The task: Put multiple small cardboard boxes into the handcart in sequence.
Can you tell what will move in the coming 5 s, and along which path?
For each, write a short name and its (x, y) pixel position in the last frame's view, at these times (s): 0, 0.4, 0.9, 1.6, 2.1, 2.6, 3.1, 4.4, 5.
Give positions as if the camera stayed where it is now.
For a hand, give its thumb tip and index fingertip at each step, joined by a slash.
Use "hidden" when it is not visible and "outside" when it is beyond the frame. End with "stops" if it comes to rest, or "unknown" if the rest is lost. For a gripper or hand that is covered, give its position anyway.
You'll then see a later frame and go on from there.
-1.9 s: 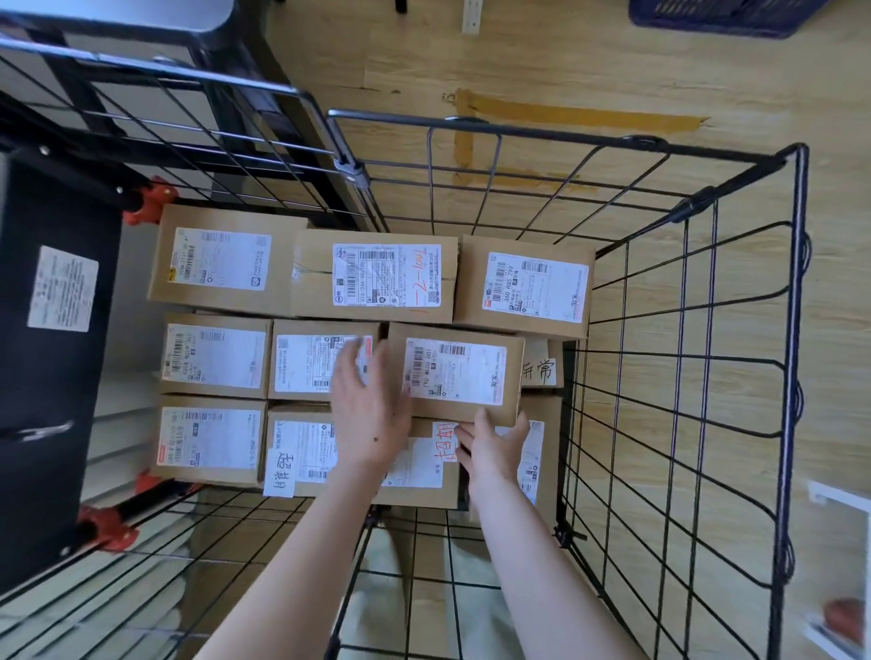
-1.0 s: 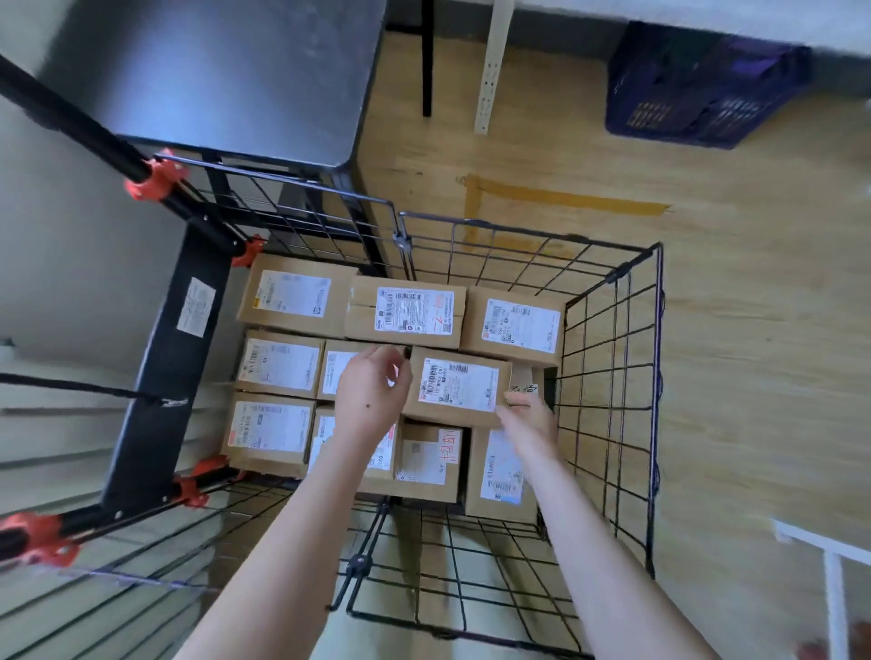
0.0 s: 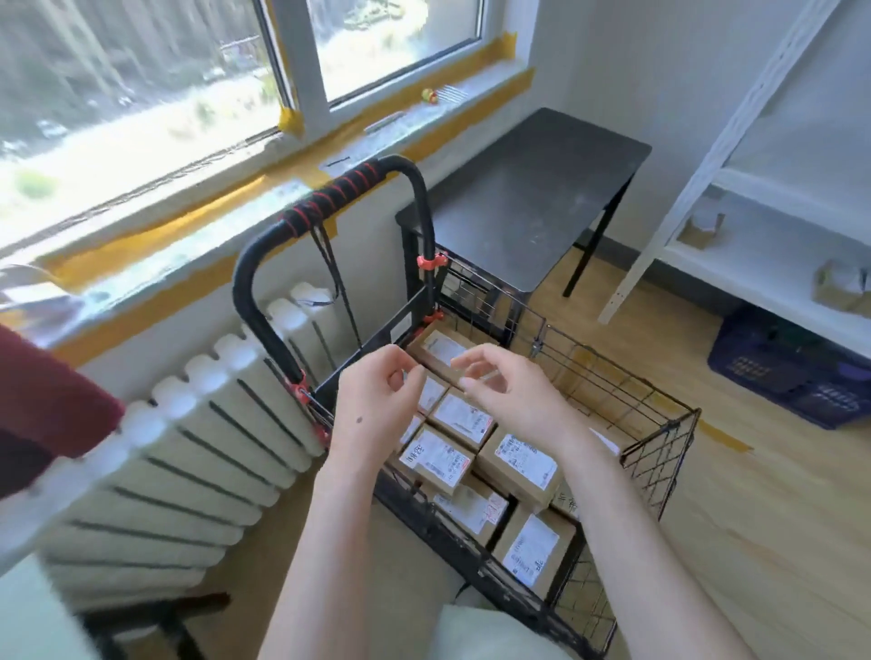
left hand: (415, 368)/(419, 377) (109, 568)/(104, 599) unknown
right hand: (461, 376)/(449, 365) (206, 537)/(180, 529) unknown

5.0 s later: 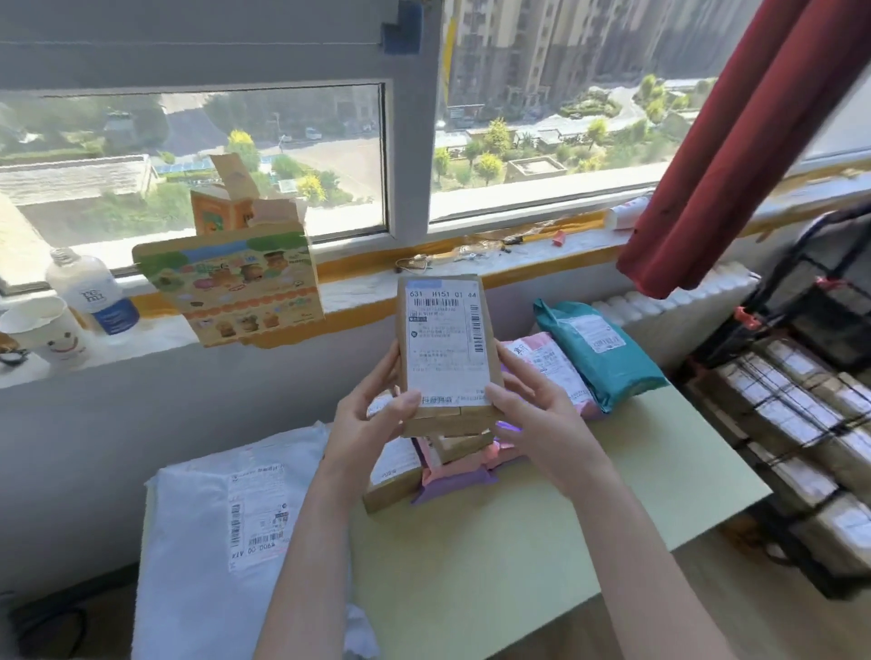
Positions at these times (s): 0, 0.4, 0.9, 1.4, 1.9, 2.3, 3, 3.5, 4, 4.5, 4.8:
small cardboard box with blue-marked white label: (446, 354) (600, 385) outside outside outside outside outside outside (849, 476) (845, 473) (854, 469)
left hand: (422, 400)/(407, 341) (565, 427)/(550, 381) (835, 464)/(785, 430) outside outside outside outside outside/(856, 430) (831, 445)/(813, 445) (825, 445)/(814, 435) (843, 444)/(828, 430)
right hand: (478, 391)/(482, 345) (645, 448)/(624, 406) outside outside outside outside outside outside outside/(870, 489) (868, 492)/(868, 485) outside

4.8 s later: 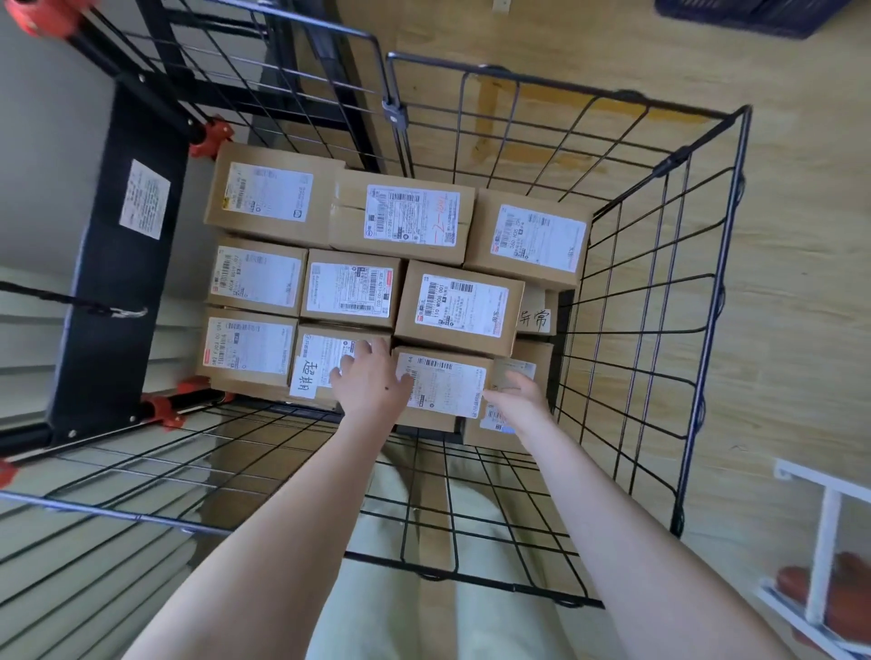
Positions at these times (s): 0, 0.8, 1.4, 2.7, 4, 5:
small cardboard box with blue-marked white label: (442, 385) (440, 405) (440, 405) hidden hidden hidden
left hand: (404, 373)/(381, 350) (430, 307)/(435, 313) unknown
right hand: (482, 395)/(501, 376) (587, 340)/(575, 285) unknown

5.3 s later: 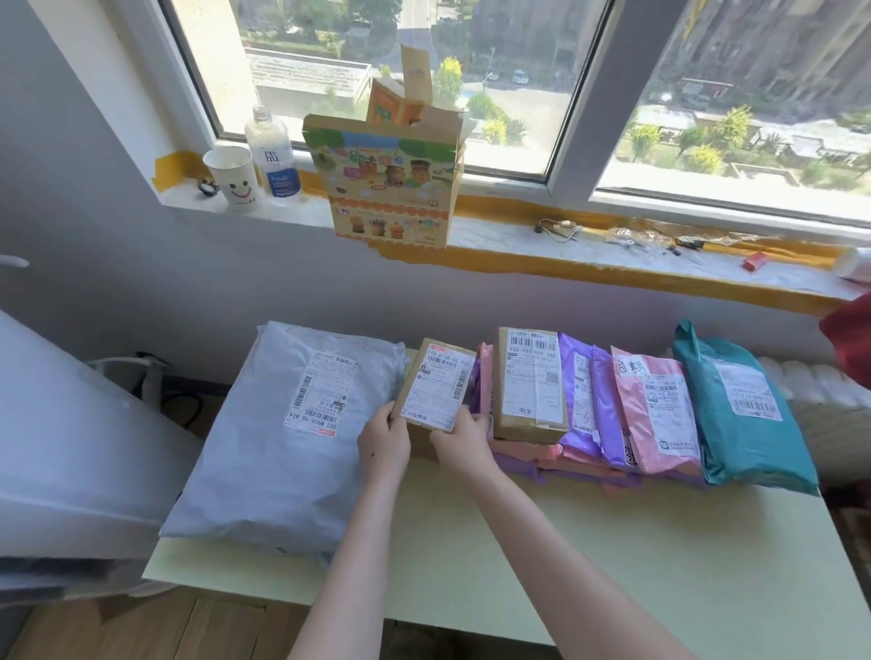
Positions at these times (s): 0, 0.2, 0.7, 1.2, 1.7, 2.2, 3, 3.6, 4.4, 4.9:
tall cardboard box with red-marked white label: (435, 392) (425, 398) (419, 338) (486, 308) (707, 325) outside outside outside outside outside
left hand: (398, 411)/(406, 407) (383, 397)/(392, 389) (373, 334)/(376, 324) (451, 318)/(433, 295) (685, 356)/(588, 310) outside outside outside outside outside
right hand: (442, 439)/(447, 416) (440, 417)/(436, 403) (453, 329)/(446, 309) (537, 322)/(532, 294) (780, 389)/(731, 364) outside outside outside outside outside

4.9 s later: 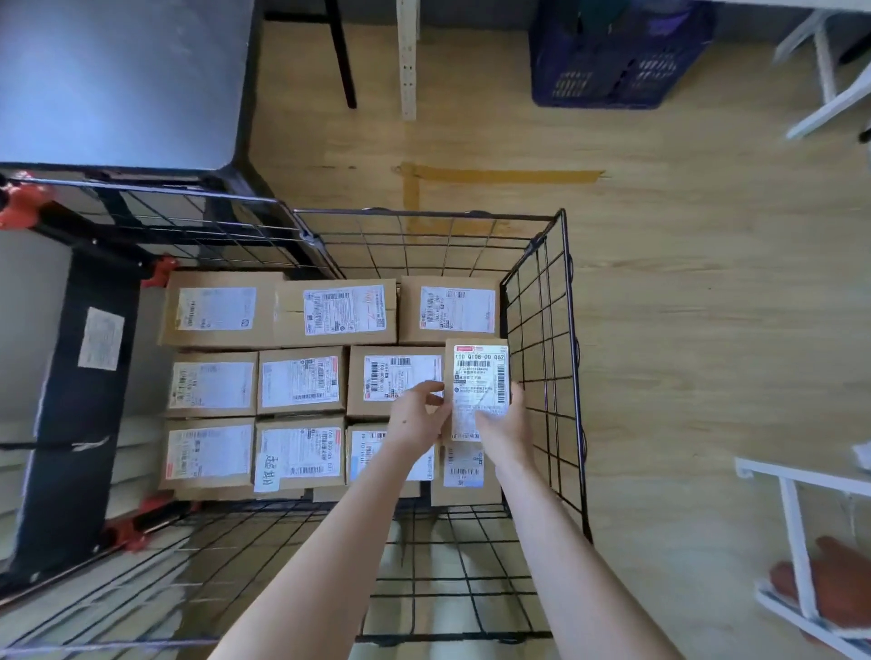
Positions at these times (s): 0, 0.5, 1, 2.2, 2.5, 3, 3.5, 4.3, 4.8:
left hand: (450, 401)/(447, 386) (460, 410)/(464, 398) (443, 397)/(451, 400) (429, 399)/(437, 403) (349, 571)/(367, 575) unknown
right hand: (484, 417)/(503, 381) (502, 409)/(519, 381) (490, 405)/(507, 379) (513, 394)/(491, 381) (486, 521)/(441, 511) unknown

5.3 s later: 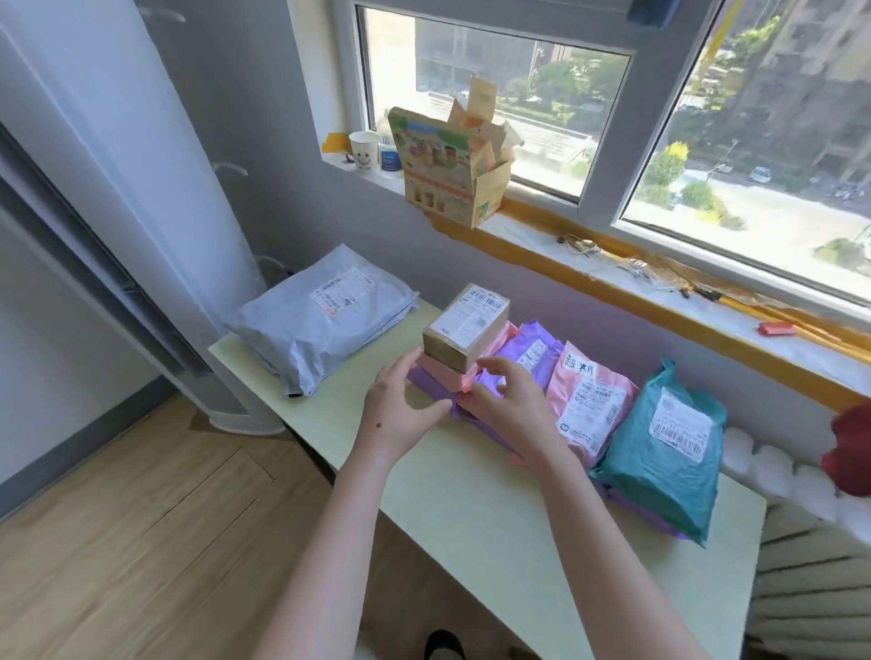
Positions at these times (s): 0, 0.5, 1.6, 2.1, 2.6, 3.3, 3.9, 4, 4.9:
flat cardboard box with taped barcode label: (467, 325) (464, 323) (520, 295) (684, 388) outside hidden hidden hidden outside
left hand: (448, 402)/(421, 345) (446, 334)/(422, 306) (479, 289)/(494, 281) (611, 364)/(629, 351) outside outside unknown
right hand: (475, 383)/(476, 358) (468, 346)/(478, 334) (506, 324)/(526, 311) (642, 434)/(693, 424) outside unknown

